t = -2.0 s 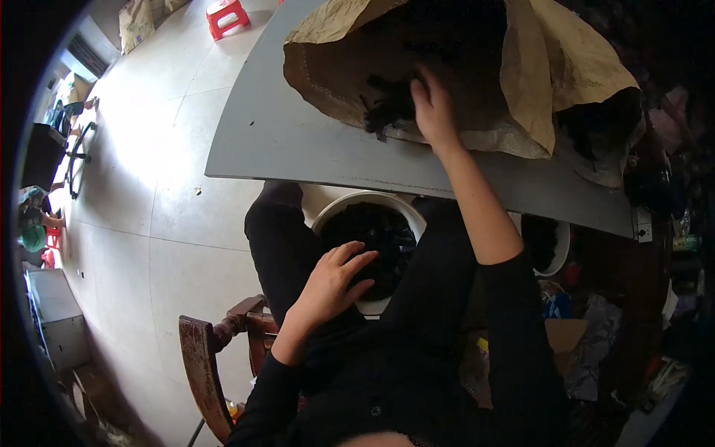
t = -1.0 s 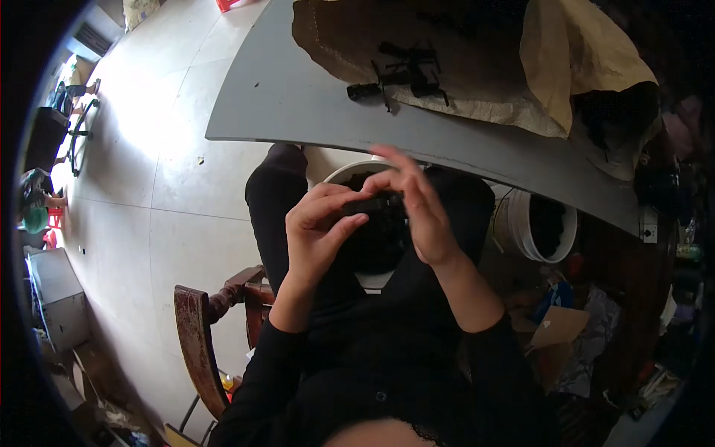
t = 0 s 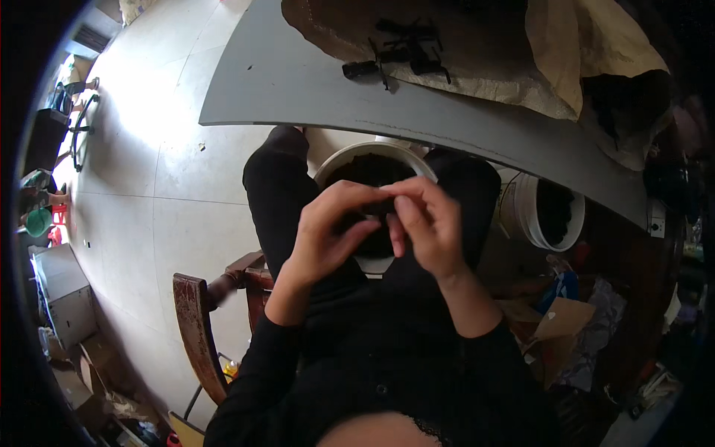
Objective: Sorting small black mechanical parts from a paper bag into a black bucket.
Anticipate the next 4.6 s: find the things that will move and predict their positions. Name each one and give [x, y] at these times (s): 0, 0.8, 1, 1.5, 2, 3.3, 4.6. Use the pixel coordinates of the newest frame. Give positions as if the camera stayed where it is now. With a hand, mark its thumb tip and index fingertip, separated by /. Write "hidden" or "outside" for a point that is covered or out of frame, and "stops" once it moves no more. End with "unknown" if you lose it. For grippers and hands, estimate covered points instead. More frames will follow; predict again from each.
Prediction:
small black plastic part: [380, 208] [374, 261] [354, 220] hidden hidden hidden hidden
small black plastic part: [417, 51] [417, 51] [417, 51] [392, 170] [369, 208] [374, 270] hidden
small black plastic part: [426, 67] [426, 67] [426, 67] [426, 67] [426, 67] [426, 67] [372, 203]
left hand: [376, 225]/[375, 196] [375, 276]/[374, 249] [346, 221]/[347, 215] [369, 192]/[367, 157] [376, 218]/[377, 188] [371, 293]/[372, 265] [383, 215]/[381, 190]
right hand: [396, 205]/[382, 195] [380, 267]/[380, 259] [410, 119]/[409, 101] [413, 162]/[401, 145] [384, 194]/[379, 230] [380, 276]/[383, 276] [396, 176]/[369, 178]

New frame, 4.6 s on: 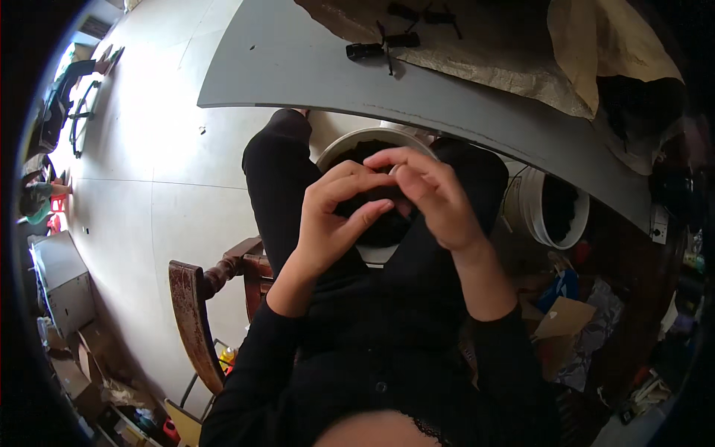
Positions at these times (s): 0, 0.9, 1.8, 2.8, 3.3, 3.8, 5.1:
small black plastic part: [382, 194] [394, 208] [311, 195] hidden hidden hidden hidden
small black plastic part: [363, 51] [363, 51] [363, 51] [371, 201] [370, 200] [355, 201] [385, 228]
left hand: [389, 205]/[389, 178] [386, 228]/[383, 200] [290, 168]/[308, 175] [385, 209]/[379, 187] [369, 193]/[372, 190] [362, 199]/[366, 200] [379, 228]/[382, 219]
right hand: [406, 164]/[376, 165] [420, 202]/[396, 192] [378, 54]/[379, 39] [408, 169]/[387, 172] [388, 191]/[382, 178] [363, 224]/[373, 199] [381, 231]/[393, 218]

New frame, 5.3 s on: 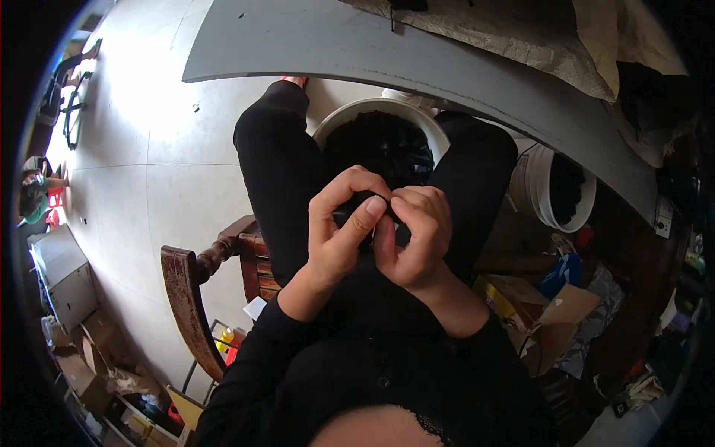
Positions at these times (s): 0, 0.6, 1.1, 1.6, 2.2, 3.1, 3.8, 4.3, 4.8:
small black plastic part: [382, 206] [387, 227] [378, 245] [379, 261] [380, 261] [366, 287] hidden hidden hidden
small black plastic part: [408, 4] [408, 4] [408, 4] [408, 4] [408, 4] [408, 4] [408, 4] [386, 21] [360, 214]
left hand: [383, 206]/[386, 198] [378, 237]/[383, 211] [378, 261]/[380, 224] [382, 275]/[380, 236] [380, 281]/[386, 236] [364, 311]/[365, 278] [368, 266]/[363, 239] [366, 184]/[370, 142] [369, 240]/[355, 206]
right hand: [379, 214]/[393, 200] [407, 253]/[404, 210] [388, 269]/[393, 235] [387, 263]/[396, 256] [396, 247]/[390, 250] [368, 298]/[373, 291] [367, 250]/[381, 257] [381, 31]/[390, 21] [380, 194]/[378, 189]

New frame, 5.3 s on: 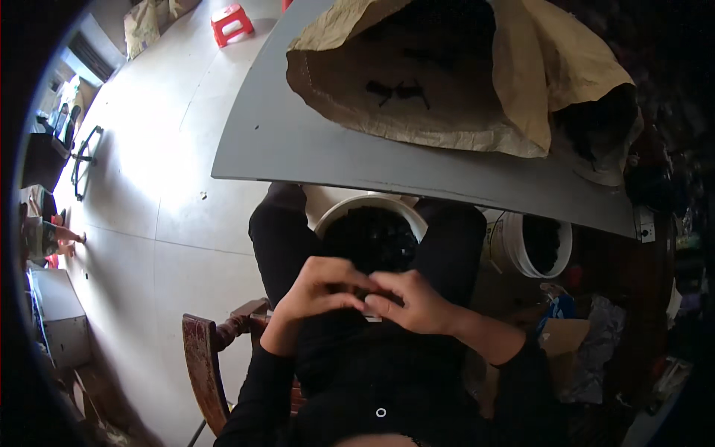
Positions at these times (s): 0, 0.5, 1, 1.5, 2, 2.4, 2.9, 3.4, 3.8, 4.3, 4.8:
small black plastic part: [364, 293] [376, 273] [375, 255] hidden hidden hidden hidden hidden hidden hidden hidden
small black plastic part: [379, 88] [379, 88] [379, 88] [376, 98] [373, 108] [372, 175] [381, 263] [381, 301] [374, 335] [321, 307] hidden
small black plastic part: [408, 92] [408, 92] [408, 92] [408, 92] [408, 92] [408, 92] [408, 92] [408, 92] [408, 92] [405, 93] [365, 257]
left hand: [365, 317]/[366, 292] [372, 280]/[375, 261] [373, 264]/[374, 245] [324, 232]/[335, 243] [368, 121]/[354, 104] [362, 181]/[357, 170] [375, 271]/[378, 253] [391, 315]/[378, 294] [371, 354]/[372, 333] [321, 281]/[327, 287] [358, 268]/[359, 254]
right hand: [366, 308]/[364, 294] [393, 283]/[387, 250] [386, 246]/[382, 233] [396, 101]/[383, 82] [392, 90]/[379, 90] [382, 155]/[363, 157] [392, 256]/[395, 254] [388, 275]/[374, 285] [375, 343]/[371, 340] [418, 75]/[418, 79] [395, 260]/[389, 229]

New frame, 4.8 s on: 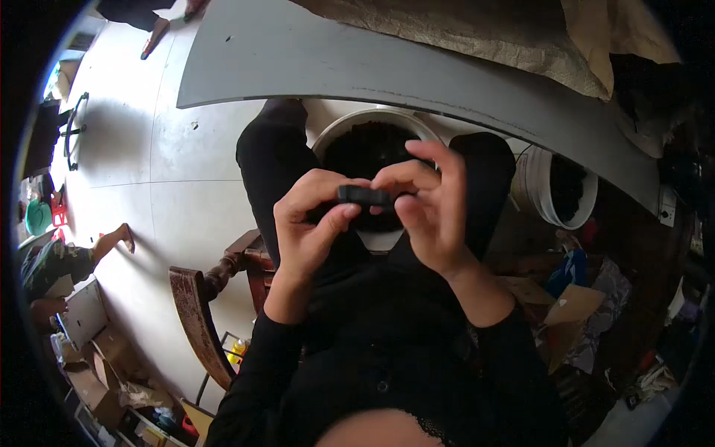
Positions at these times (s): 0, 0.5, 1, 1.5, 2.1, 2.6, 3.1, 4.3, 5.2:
small black plastic part: [364, 196] [367, 214] [371, 227] [373, 284] [311, 224] hidden hidden hidden hidden
small black plastic part: hidden hidden hidden hidden hidden [446, 6] [336, 195] [369, 222] hidden
left hand: [357, 206]/[359, 188] [364, 222]/[369, 193] [379, 259]/[355, 215] [370, 302]/[369, 272] [305, 204]/[327, 222] [339, 208]/[338, 226] [360, 198]/[345, 178] [365, 249]/[349, 216] [379, 232]/[391, 198]
right hand: [407, 204]/[399, 157] [373, 212]/[379, 205] [403, 207]/[374, 217] [376, 295]/[372, 279] outside [429, 5]/outside [358, 228]/[315, 151] [399, 202]/[371, 219] [408, 41]/[395, 20]

